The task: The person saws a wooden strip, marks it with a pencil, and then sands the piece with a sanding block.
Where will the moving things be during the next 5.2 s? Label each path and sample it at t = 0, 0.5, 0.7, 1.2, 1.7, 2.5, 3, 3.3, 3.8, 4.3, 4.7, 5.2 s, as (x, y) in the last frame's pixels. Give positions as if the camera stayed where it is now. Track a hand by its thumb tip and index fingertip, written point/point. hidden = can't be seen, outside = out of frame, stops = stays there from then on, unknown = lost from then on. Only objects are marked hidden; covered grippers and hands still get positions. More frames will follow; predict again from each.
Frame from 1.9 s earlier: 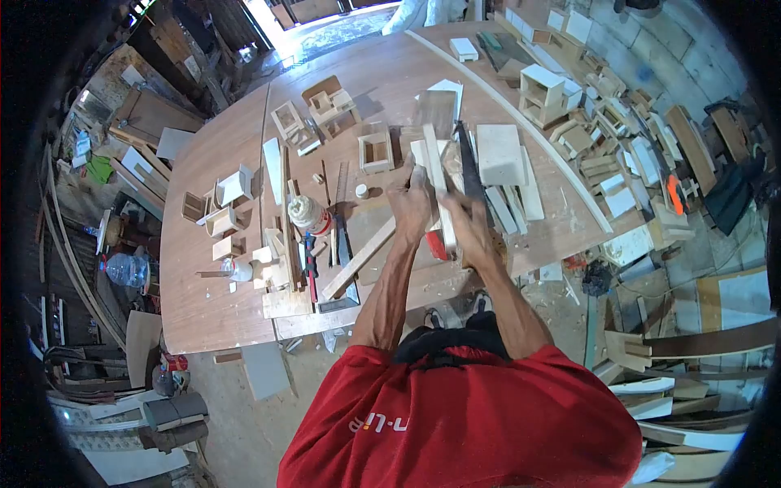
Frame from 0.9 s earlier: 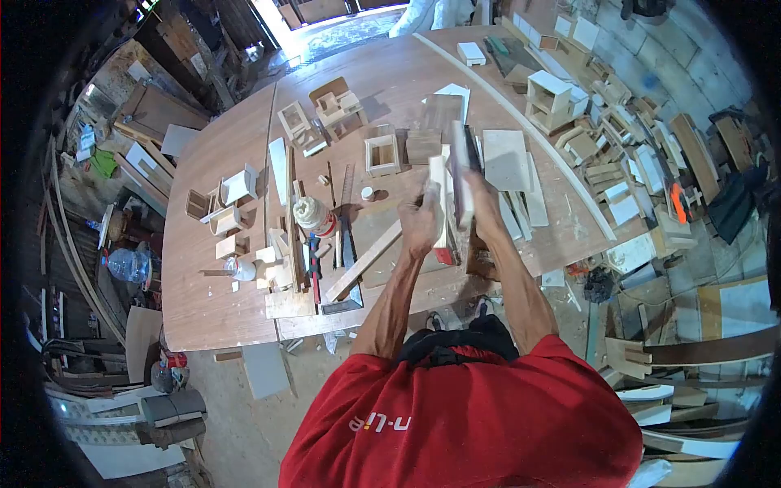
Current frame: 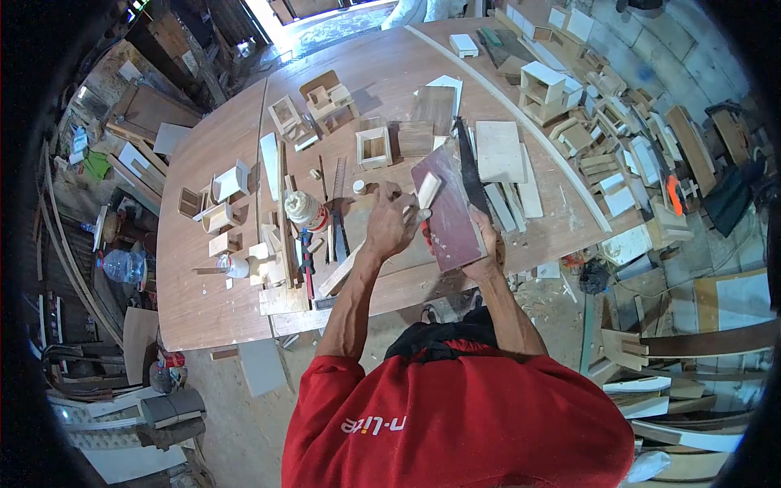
sanding block with maroon sandpaper: (449, 207) (464, 215) (458, 221) (470, 199) (452, 202) (460, 200) (535, 202) (536, 200) (537, 198) (478, 199) (464, 190) (463, 210)
short wooden strip: (425, 198) (417, 207) (407, 202) (414, 204) (423, 200) (437, 203) (414, 223) (406, 230) (420, 225) stops
long wooden strip: (356, 257) (356, 257) (356, 257) (356, 257) (356, 257) (356, 257) (356, 257) (356, 257) (368, 228) (400, 186) (397, 195) (393, 217)
left hand: (423, 213)/(409, 198) (417, 212)/(413, 191) (415, 210)/(409, 190) (414, 213)/(403, 193) (426, 202)/(425, 181) (440, 212)/(447, 208) (400, 238)/(390, 222) (414, 246)/(412, 227) (392, 219)/(385, 199) (427, 199)/(421, 179) (427, 211)/(422, 188) (423, 211)/(415, 198)
right hand: (474, 206)/(440, 205) (469, 225)/(462, 230) (466, 228)/(460, 234) (485, 209)/(469, 212) (462, 210)/(451, 204) (466, 215)/(462, 200) (521, 220)/(544, 200) (522, 219)/(545, 199) (523, 218)/(544, 196) (487, 212)/(481, 195) (468, 205)/(464, 201) (469, 220)/(467, 208)

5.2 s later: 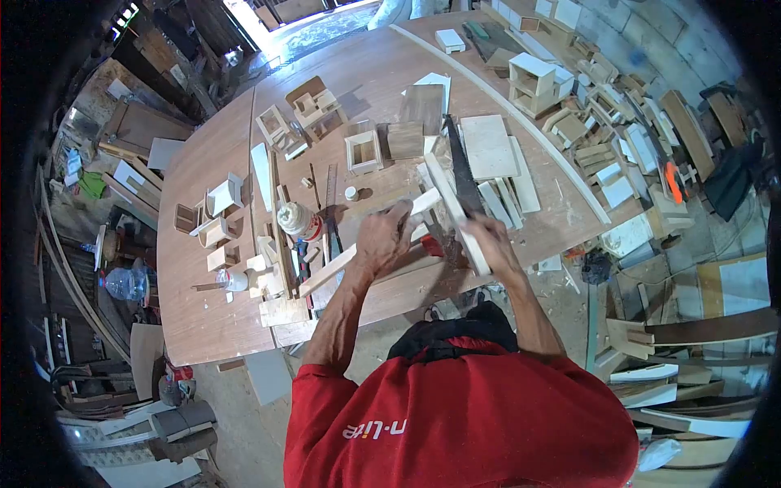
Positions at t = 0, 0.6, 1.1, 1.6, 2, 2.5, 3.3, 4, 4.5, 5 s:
sanding block with maroon sandpaper: (455, 213) (442, 206) (456, 190) (471, 196) (464, 212) (476, 234) (530, 205) (531, 217) stops
long wooden strip: (370, 242) (387, 295) (330, 277) (309, 304) (312, 288) (279, 263) (345, 249) (355, 255) (346, 254) (300, 234)
red utility knife: (431, 244) (431, 244) (431, 244) (431, 244) (431, 244) (431, 244) (431, 244) (415, 230) (437, 213) (423, 217)
left hand: (414, 218)/(406, 204) (411, 201)/(420, 218) (411, 227)/(404, 201) (416, 232)/(412, 204) (416, 240)/(419, 213) (412, 237)/(409, 210) (395, 246)/(395, 237) (403, 249)/(402, 237) (410, 249)/(407, 233) (414, 241)/(418, 226)
right hand: (461, 225)/(459, 211) (446, 216)/(443, 198) (456, 208)/(470, 189) (472, 202)/(478, 189) (475, 219)/(468, 225) (482, 240)/(482, 216) (522, 226)/(534, 204) (429, 250)/(438, 232) (447, 232)/(458, 222) (428, 224)/(431, 222)

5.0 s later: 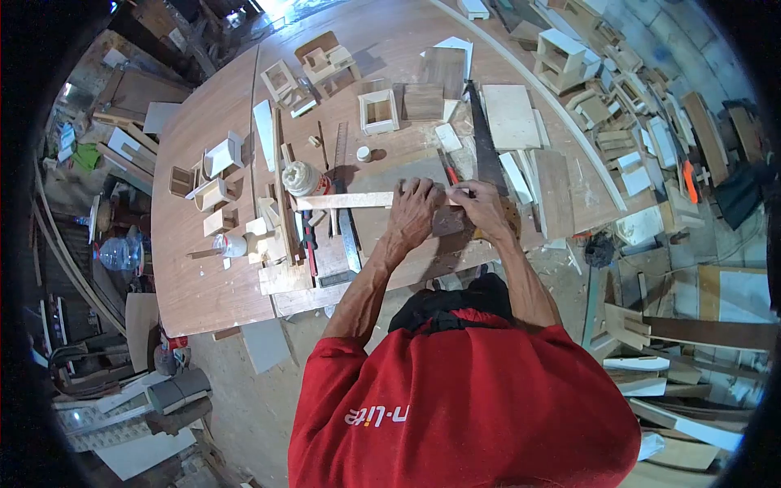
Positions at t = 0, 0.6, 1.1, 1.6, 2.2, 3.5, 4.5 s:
short wooden strip: (449, 195) (465, 210) (460, 213) (458, 213) (458, 231) (449, 228) (433, 226)
long wooden strip: (378, 200) (421, 197) (423, 164) (425, 157) (425, 163) (425, 191) (417, 187)
left hand: (432, 209)/(438, 193) (447, 207)/(444, 196) (446, 185)/(461, 188) (429, 187)/(463, 190) (452, 195)/(462, 188) (429, 195)/(443, 199) (417, 194)/(437, 197)
right hand: (449, 191)/(451, 190) (487, 233)/(495, 223) (478, 259)/(485, 242) (476, 259)/(477, 236) (476, 247)/(475, 235) (460, 255)/(459, 232) (443, 261)/(444, 231)

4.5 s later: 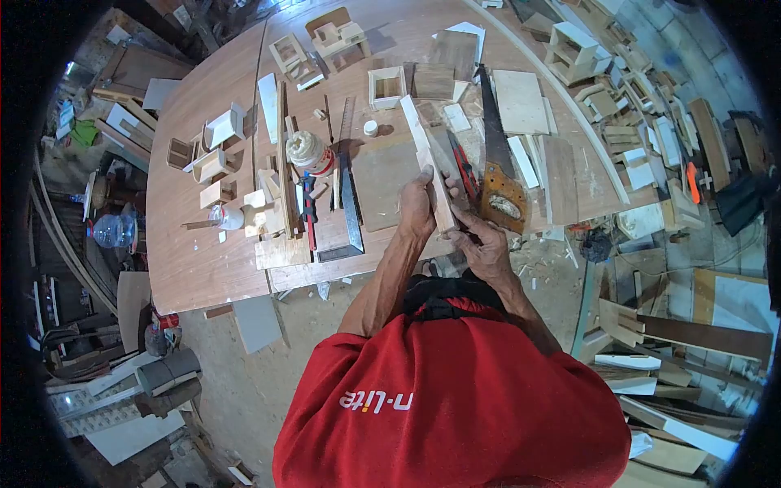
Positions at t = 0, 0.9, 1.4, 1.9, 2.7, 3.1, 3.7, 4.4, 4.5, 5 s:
short wooden strip: (441, 201) (407, 196) (314, 274) (313, 281) (306, 288) (343, 242) (422, 208) (420, 211) stops
long wooden strip: (427, 160) (409, 136) (272, 210) (274, 222) (260, 232) (346, 176) (462, 151) (459, 155) stops
black pencil: hidden hidden hidden hidden (301, 209) (428, 185) (485, 203) (481, 209) (489, 212) (471, 210)
left hand: (426, 168)/(446, 172) (410, 187)/(420, 185) (309, 262)/(311, 251) (307, 269)/(308, 257) (297, 276)/(301, 266) (349, 234)/(355, 236) (428, 212)/(432, 202) (424, 216)/(429, 207) stops
right hand: (451, 236)/(454, 206) (450, 211)/(450, 212) (340, 205)/(338, 200) (335, 210)/(330, 201) (309, 207)/(302, 201) (418, 179)/(410, 163) (475, 199)/(470, 188) (472, 204)/(464, 196) (477, 205)/(471, 198) (459, 206)/(452, 197)

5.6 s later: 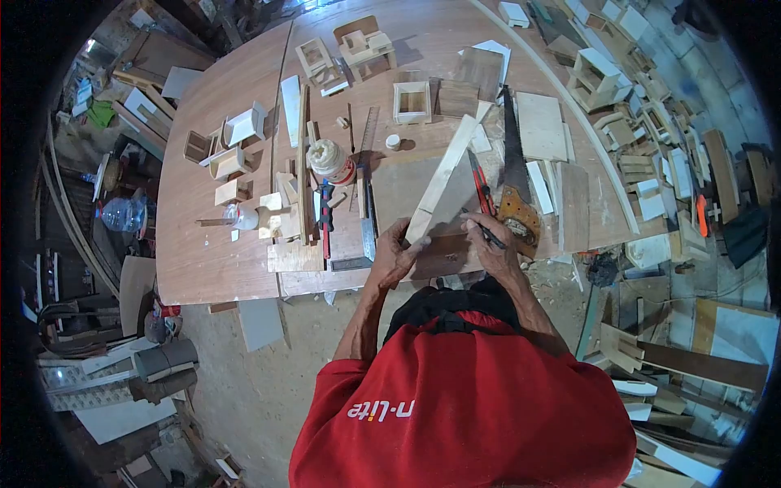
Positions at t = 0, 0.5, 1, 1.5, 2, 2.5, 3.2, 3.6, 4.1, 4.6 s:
sanding block with maroon sandpaper: (574, 206) (574, 206) (574, 206) (574, 206) (574, 206) (574, 206) (573, 200) (590, 201) (595, 197) (603, 210)
short wooden strip: (415, 232) (394, 240) (354, 215) (338, 218) (344, 227) stops
long wooden strip: (441, 181) (439, 205) (441, 242) (456, 210) (416, 171) (435, 186) (431, 194) stops
black pencil: (484, 231) (441, 210) (497, 233) (513, 240) (471, 232) (544, 206) (578, 217) (603, 217) (608, 220) (622, 218)
left hand: (427, 239)/(422, 225) (405, 247)/(401, 239) (358, 226)/(348, 215) (358, 214)/(342, 197) (433, 213)/(439, 207) (431, 214)/(420, 206) (424, 224)/(416, 215) stops
right hand: (472, 224)/(465, 218) (444, 212)/(427, 204) (491, 234)/(480, 219) (499, 245)/(501, 225) (456, 234)/(463, 208) (540, 230)/(539, 204) (562, 224)/(582, 205) (584, 222)/(604, 205) (592, 218)/(603, 203) (618, 215)/(622, 206)

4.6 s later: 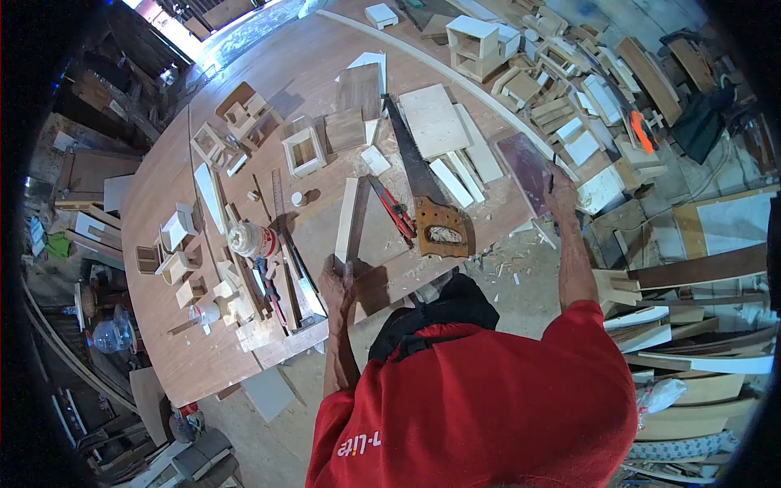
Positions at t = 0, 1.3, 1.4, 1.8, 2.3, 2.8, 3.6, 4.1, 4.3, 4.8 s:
sanding block with maroon sandpaper: (528, 174) (527, 173) (536, 194) (510, 170) (511, 162) stops
long wooden strip: (344, 235) (343, 234) (343, 233) (343, 233) (343, 233) (344, 233) (344, 233) (345, 235) (346, 235) (338, 250)
black pencil: (552, 174) (539, 186) (548, 211) (523, 185) (496, 186) (506, 181) (489, 199) (487, 206) (485, 214) (485, 214)
small white wooden slat: (451, 183) (451, 183) (451, 183) (451, 183) (451, 183) (451, 183) (465, 160) stops
small pale wooden slat: (466, 178) (466, 178) (466, 178) (466, 178) (466, 178) (466, 178) (477, 157) stops
thin wooden stick: (473, 172) (473, 172) (473, 172) (473, 172) (476, 171) (485, 160) (484, 153) stops
right hand: (545, 174)/(547, 162) (523, 198)/(530, 183) (534, 225)/(539, 209) (511, 200)/(515, 185) (486, 188)/(488, 180) (495, 185)/(498, 176) (488, 209)/(480, 193) (502, 211)/(478, 195) (495, 212)/(486, 191) (406, 228)/(402, 215)

